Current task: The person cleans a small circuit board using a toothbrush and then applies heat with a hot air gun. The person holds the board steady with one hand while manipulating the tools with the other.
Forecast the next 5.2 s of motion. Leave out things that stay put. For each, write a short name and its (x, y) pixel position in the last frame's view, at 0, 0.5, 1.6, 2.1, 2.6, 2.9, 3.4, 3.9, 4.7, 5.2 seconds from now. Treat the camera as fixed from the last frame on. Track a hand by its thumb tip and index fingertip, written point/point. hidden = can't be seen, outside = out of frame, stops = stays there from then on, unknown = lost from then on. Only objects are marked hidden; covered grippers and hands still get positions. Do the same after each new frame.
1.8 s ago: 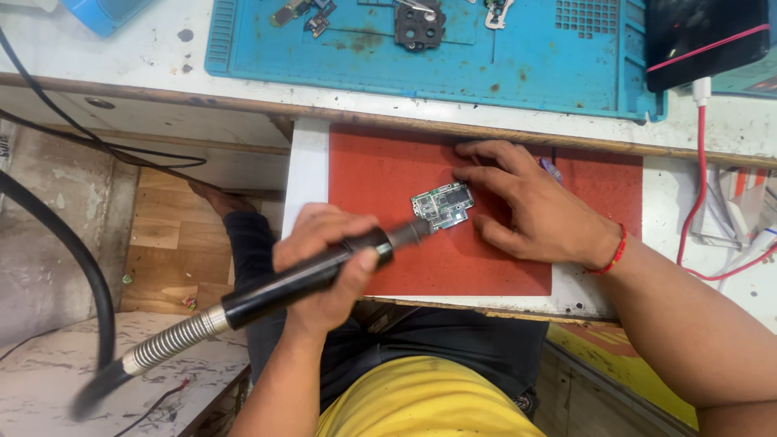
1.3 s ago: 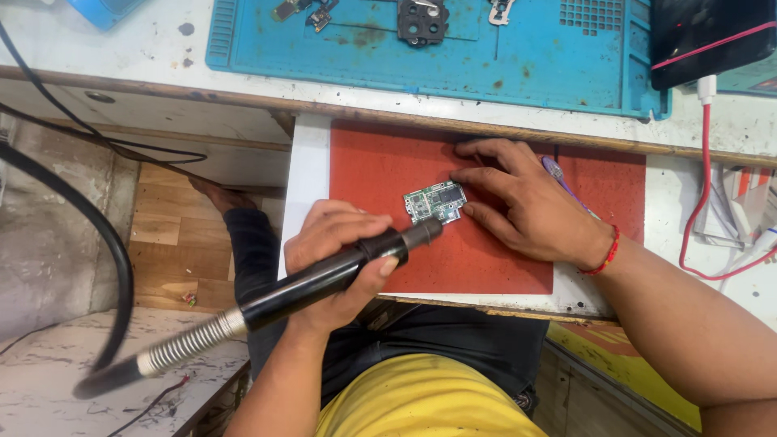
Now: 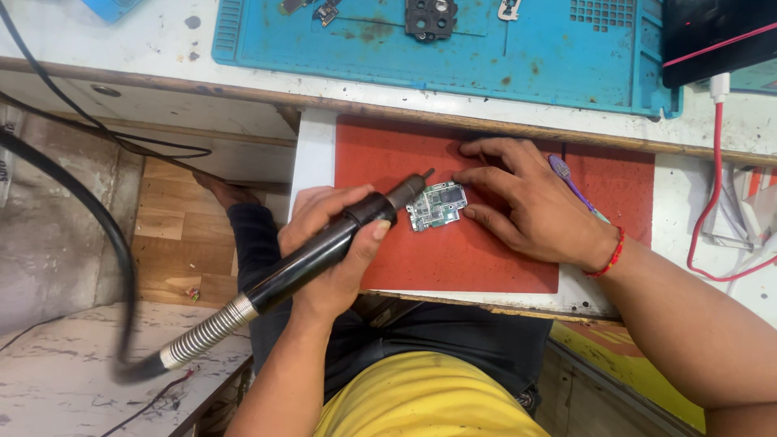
black hot air gun: (308, 259) (294, 256) (297, 262) (300, 261) (305, 259) (320, 271) (321, 268) (312, 277) (300, 252) (291, 268)
left hand: (394, 237)/(381, 207) (374, 231)/(362, 203) (377, 228)/(364, 206) (382, 229)/(364, 206) (390, 236)/(375, 208) (403, 241)/(382, 210) (404, 242)/(385, 205) (390, 248)/(369, 216) (375, 232)/(359, 204) (374, 240)/(355, 214)
right hand: (469, 214)/(456, 175) (467, 202)/(458, 158) (464, 218)/(454, 156) (471, 201)/(457, 159) (468, 206)/(456, 167) (466, 214)/(451, 175) (466, 214)/(453, 177) (467, 211)/(458, 173) (459, 218)/(434, 171) (458, 222)/(432, 175)

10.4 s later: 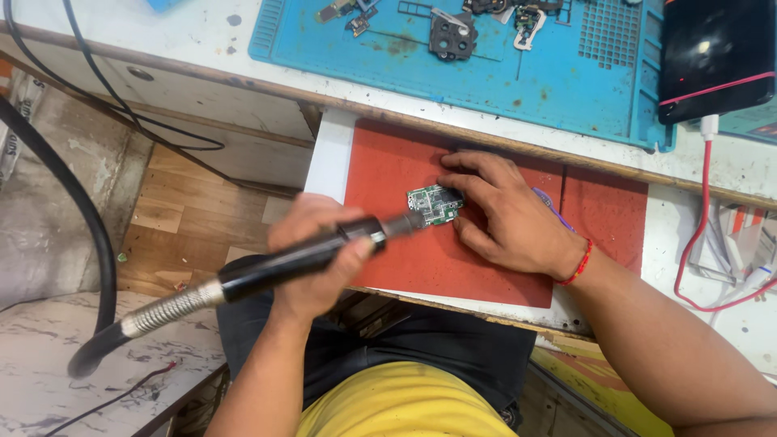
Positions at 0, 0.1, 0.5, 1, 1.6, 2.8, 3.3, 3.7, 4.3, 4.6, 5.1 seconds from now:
black hot air gun: (294, 262) (300, 267) (301, 267) (306, 264) (300, 251) (311, 257) (307, 268) (298, 259) (311, 270) (286, 259) (288, 261)
left hand: (371, 242)/(359, 220) (371, 231)/(353, 216) (375, 243)/(360, 221) (381, 243)/(363, 217) (382, 237)/(361, 210) (391, 243)/(372, 211) (380, 236)/(361, 216) (383, 240)/(368, 220) (382, 243)/(367, 221) (357, 221)/(342, 202) (359, 225)/(341, 207)

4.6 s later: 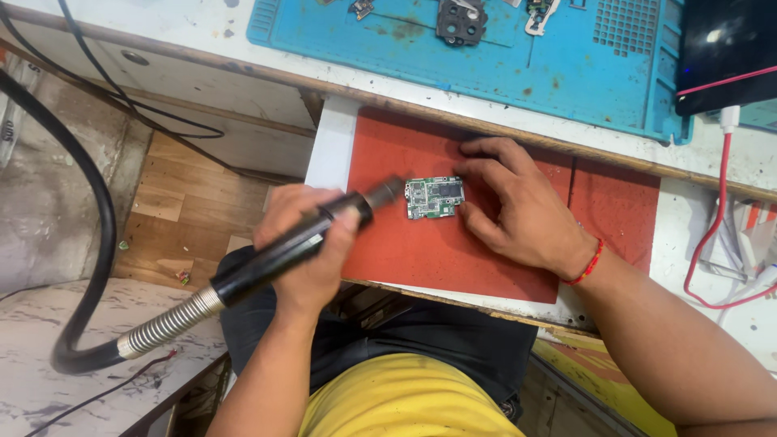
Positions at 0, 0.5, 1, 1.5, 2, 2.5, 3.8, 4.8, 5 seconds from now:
black hot air gun: (284, 254) (286, 256) (285, 256) (284, 249) (283, 252) (286, 252) (285, 251) (309, 256) (298, 250)
left hand: (357, 215)/(341, 196) (359, 219)/(341, 201) (365, 227)/(348, 209) (363, 222)/(350, 207) (368, 230)/(350, 213) (368, 227)/(348, 211) (370, 221)/(354, 206) (387, 236)/(366, 209) (379, 224)/(362, 207)

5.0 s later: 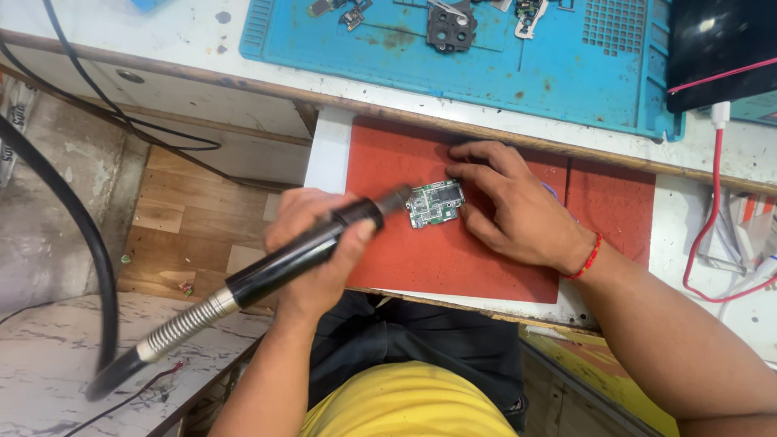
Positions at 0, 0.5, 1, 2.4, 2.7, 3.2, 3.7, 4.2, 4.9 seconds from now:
black hot air gun: (297, 257) (306, 258) (306, 253) (316, 267) (309, 258) (311, 259) (302, 257) stops
left hand: (378, 230)/(361, 213) (384, 232)/(363, 206) (386, 227)/(365, 204) (396, 250)/(378, 217) (387, 228)/(364, 205) (387, 239)/(368, 217) (378, 225)/(359, 206) (381, 230)/(361, 209) (375, 231)/(358, 209)
right hand: (467, 212)/(450, 171) (459, 210)/(448, 173) (462, 215)/(451, 177) (453, 235)/(446, 168) (460, 235)/(444, 168) (460, 235)/(445, 168) (461, 236)/(444, 170) (461, 237)/(446, 170) (458, 231)/(444, 171)

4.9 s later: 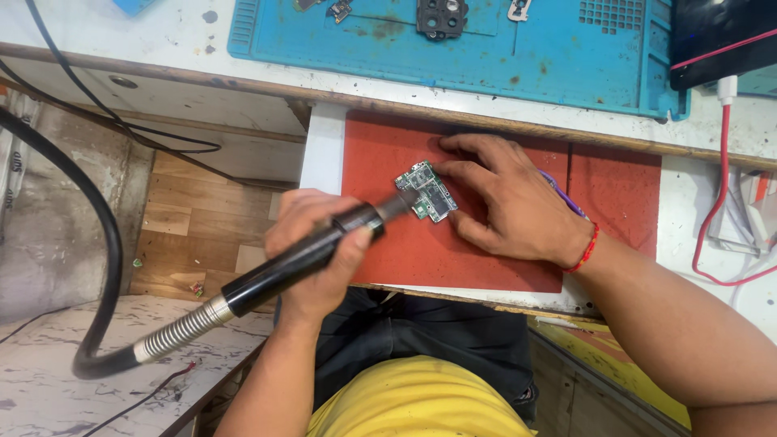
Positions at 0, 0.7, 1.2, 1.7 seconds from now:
left hand: (367, 228)/(350, 207) (383, 234)/(364, 211) stops
right hand: (455, 224)/(437, 164) (462, 204)/(447, 165) (457, 209)/(440, 170) (456, 211)/(441, 172)

